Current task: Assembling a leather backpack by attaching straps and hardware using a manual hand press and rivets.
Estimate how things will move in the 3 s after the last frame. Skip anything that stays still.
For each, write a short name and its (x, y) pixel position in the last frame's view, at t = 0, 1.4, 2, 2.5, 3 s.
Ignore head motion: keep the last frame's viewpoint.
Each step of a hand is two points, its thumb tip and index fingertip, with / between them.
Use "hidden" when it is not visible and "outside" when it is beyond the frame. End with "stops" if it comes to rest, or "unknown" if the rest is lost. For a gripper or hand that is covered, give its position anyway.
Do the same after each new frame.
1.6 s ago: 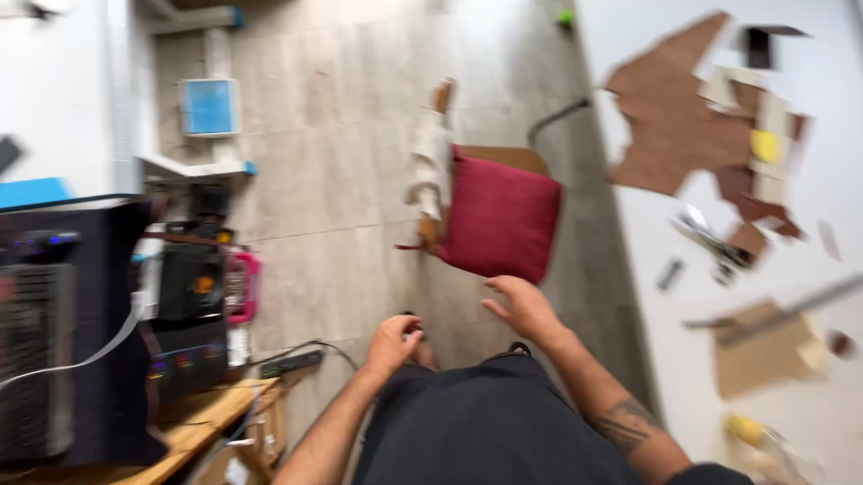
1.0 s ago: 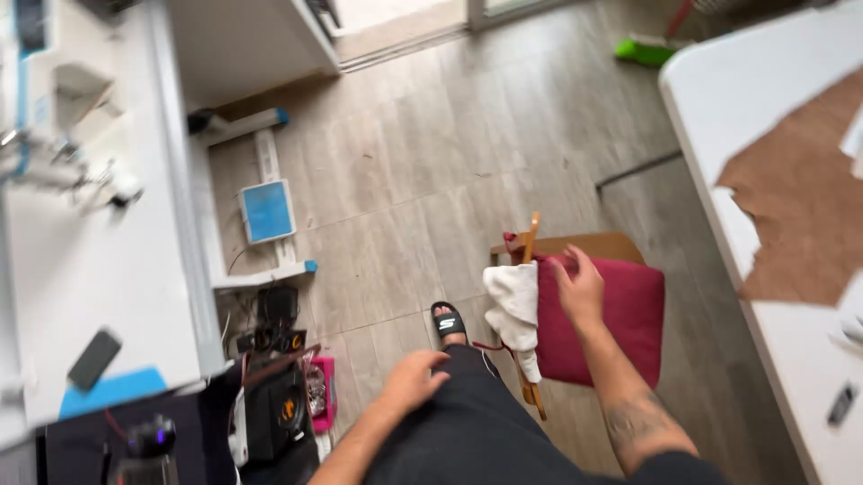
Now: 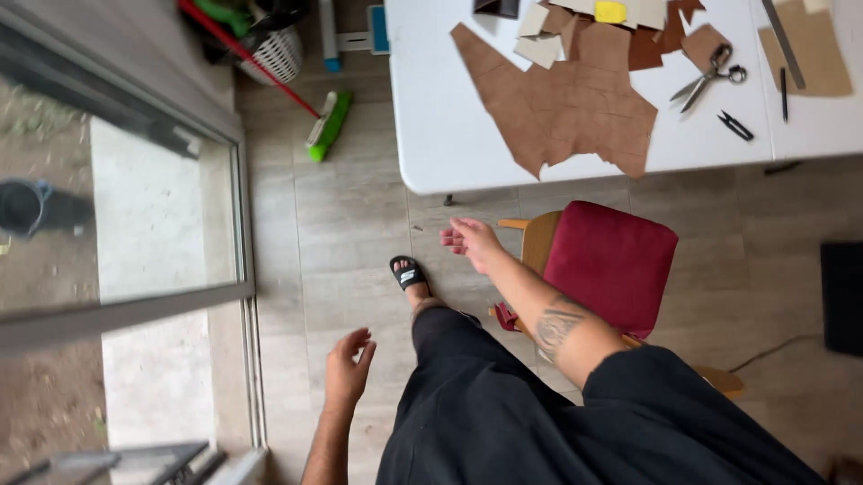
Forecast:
left hand: (371, 343)/(367, 331) (316, 117)/(328, 114) (345, 60)/(354, 57) outside outside
right hand: (450, 219)/(449, 224) (515, 265)/(499, 283) (482, 272)/(495, 295) (484, 64)/(502, 62) outside

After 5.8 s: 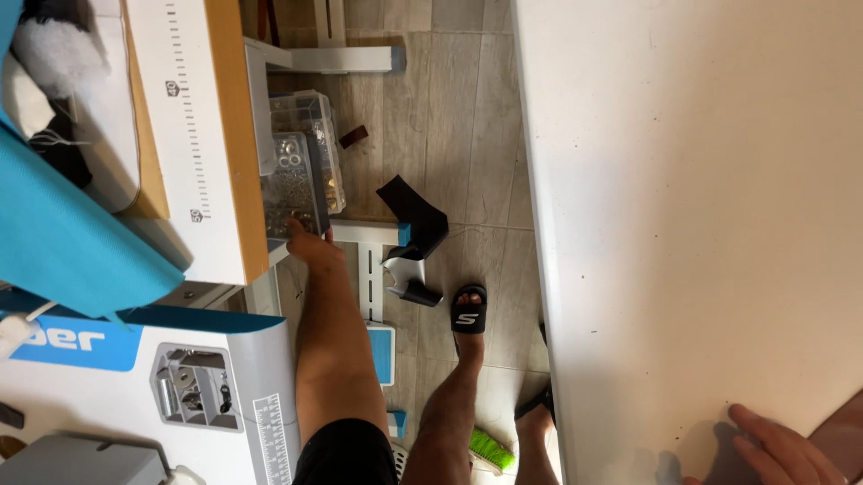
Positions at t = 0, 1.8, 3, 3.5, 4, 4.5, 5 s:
left hand: (287, 219)/(297, 226) outside outside outside unknown
right hand: (693, 468)/(744, 427) outside outside unknown

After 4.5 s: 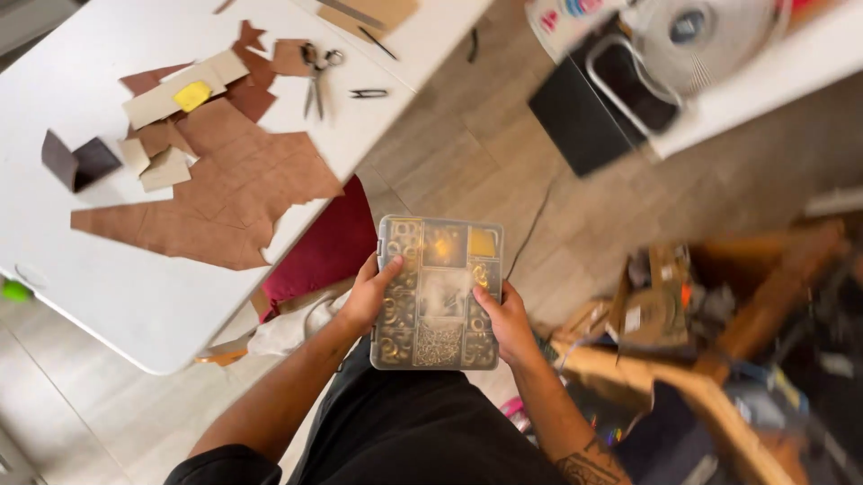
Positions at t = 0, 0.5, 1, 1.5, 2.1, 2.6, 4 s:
clear plastic organizer box of rivets and eyelets: (437, 294) (429, 169) (425, 86) (398, 34) (332, 65) (312, 70) (310, 98)
large metal scissors with black handles: (317, 75) (317, 75) (317, 75) (319, 73) (197, 34) (193, 13) (193, 13)
left hand: (405, 258)/(397, 249) (385, 123)/(377, 129) (334, 71)/(321, 82) (327, 94)/(311, 75) (203, 60)/(195, 43) (256, 66)/(237, 82) (311, 121)/(308, 145)
right hand: (470, 288)/(475, 286) (457, 154)/(460, 153) (447, 51)/(444, 53) outside/(409, 2) (344, 33)/(343, 41) (323, 49)/(324, 56) (352, 84)/(358, 84)

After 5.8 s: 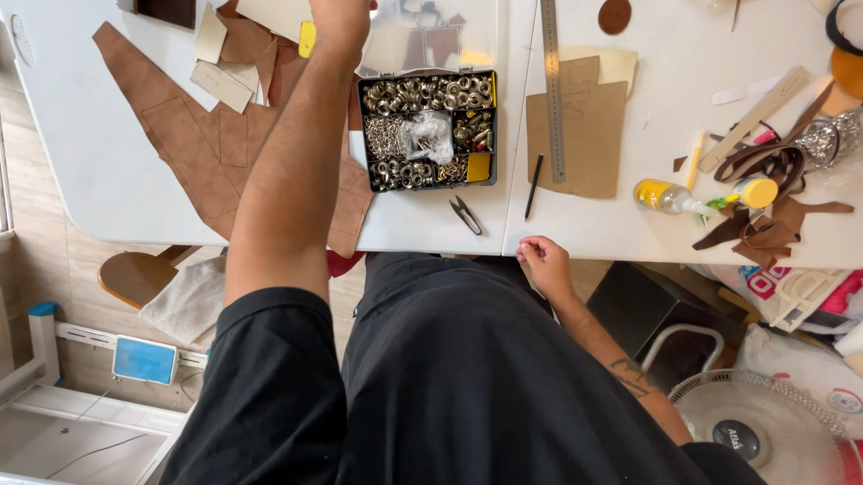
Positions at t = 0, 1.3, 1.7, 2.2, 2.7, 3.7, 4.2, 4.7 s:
blue hand press on wooden base: hidden hidden hidden hidden hidden outside outside (694, 238)
left hand: outside (381, 238)/(381, 224) (387, 239)/(387, 224) (415, 176)/(420, 175) (477, 143)/(476, 149) (457, 138)/(455, 141) (451, 155)/(451, 145) (449, 140)/(449, 148)
right hand: (525, 248)/(520, 243) (458, 133)/(460, 134) (458, 124)/(457, 124) (457, 158)/(457, 159) (596, 116)/(601, 104) outside outside (680, 232)/(654, 247)

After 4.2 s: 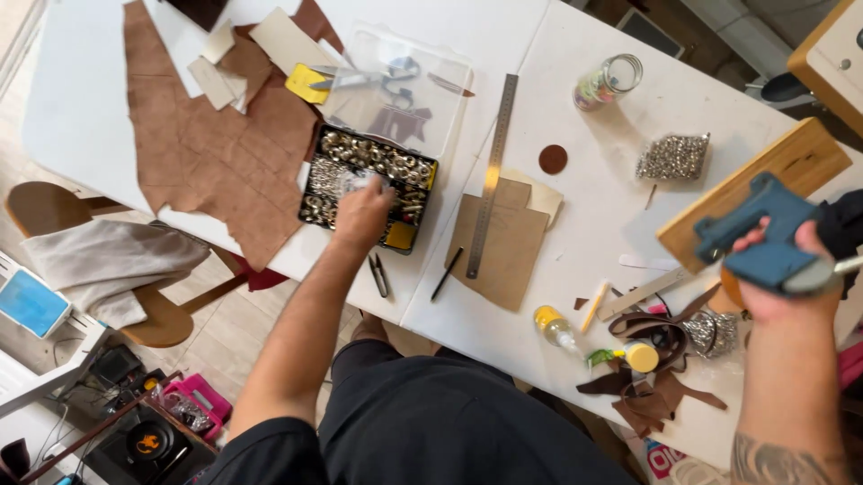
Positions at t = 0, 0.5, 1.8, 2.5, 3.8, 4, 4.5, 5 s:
blue hand press on wooden base: (762, 222) (527, 333) (510, 277) stops
left hand: (383, 210)/(386, 202) (385, 196)/(384, 203) (390, 259)/(391, 271) (349, 275)/(343, 295) (333, 279)/(332, 297) (332, 277)/(330, 295) (332, 274)/(346, 293) (355, 292)/(345, 320)
right hand: (805, 221)/(770, 221) (537, 351)/(516, 358) (524, 306)/(515, 306) (492, 317)/(502, 314) (516, 318)/(517, 315) (522, 317)/(523, 314) (496, 317)/(503, 308) (496, 323)/(497, 326)

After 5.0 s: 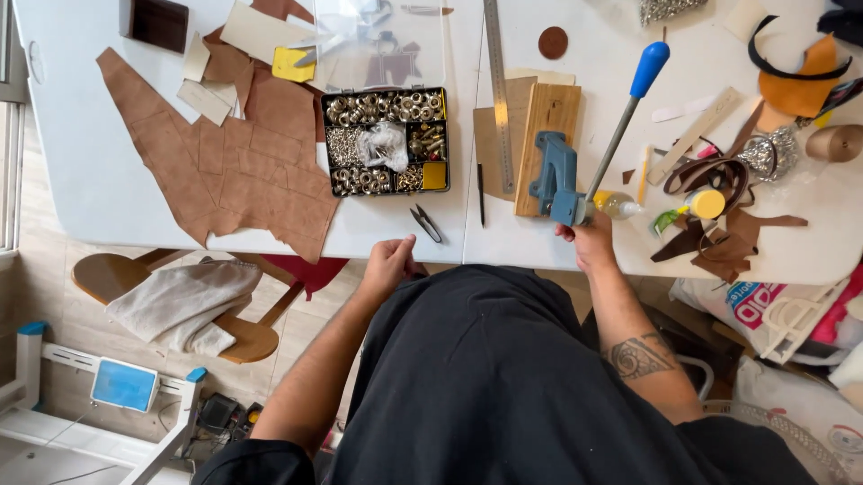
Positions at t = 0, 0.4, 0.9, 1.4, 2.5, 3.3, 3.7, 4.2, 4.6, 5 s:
left hand: (414, 238)/(415, 268) (430, 246)/(417, 278) (425, 245)/(409, 273) (421, 249)/(409, 276) (423, 250)/(413, 276) (430, 251)/(416, 278) (429, 251)/(415, 277) (432, 251)/(418, 273) (439, 255)/(450, 245) (483, 234)/(492, 229)
right hand: (556, 218)/(558, 220) (568, 217)/(567, 212) (557, 212)/(556, 208) (565, 207)/(555, 208) (565, 206)/(556, 208) (563, 216)/(555, 208) (550, 216)/(561, 202) (568, 220)/(572, 219) (636, 225)/(632, 226) (668, 144)/(646, 137)

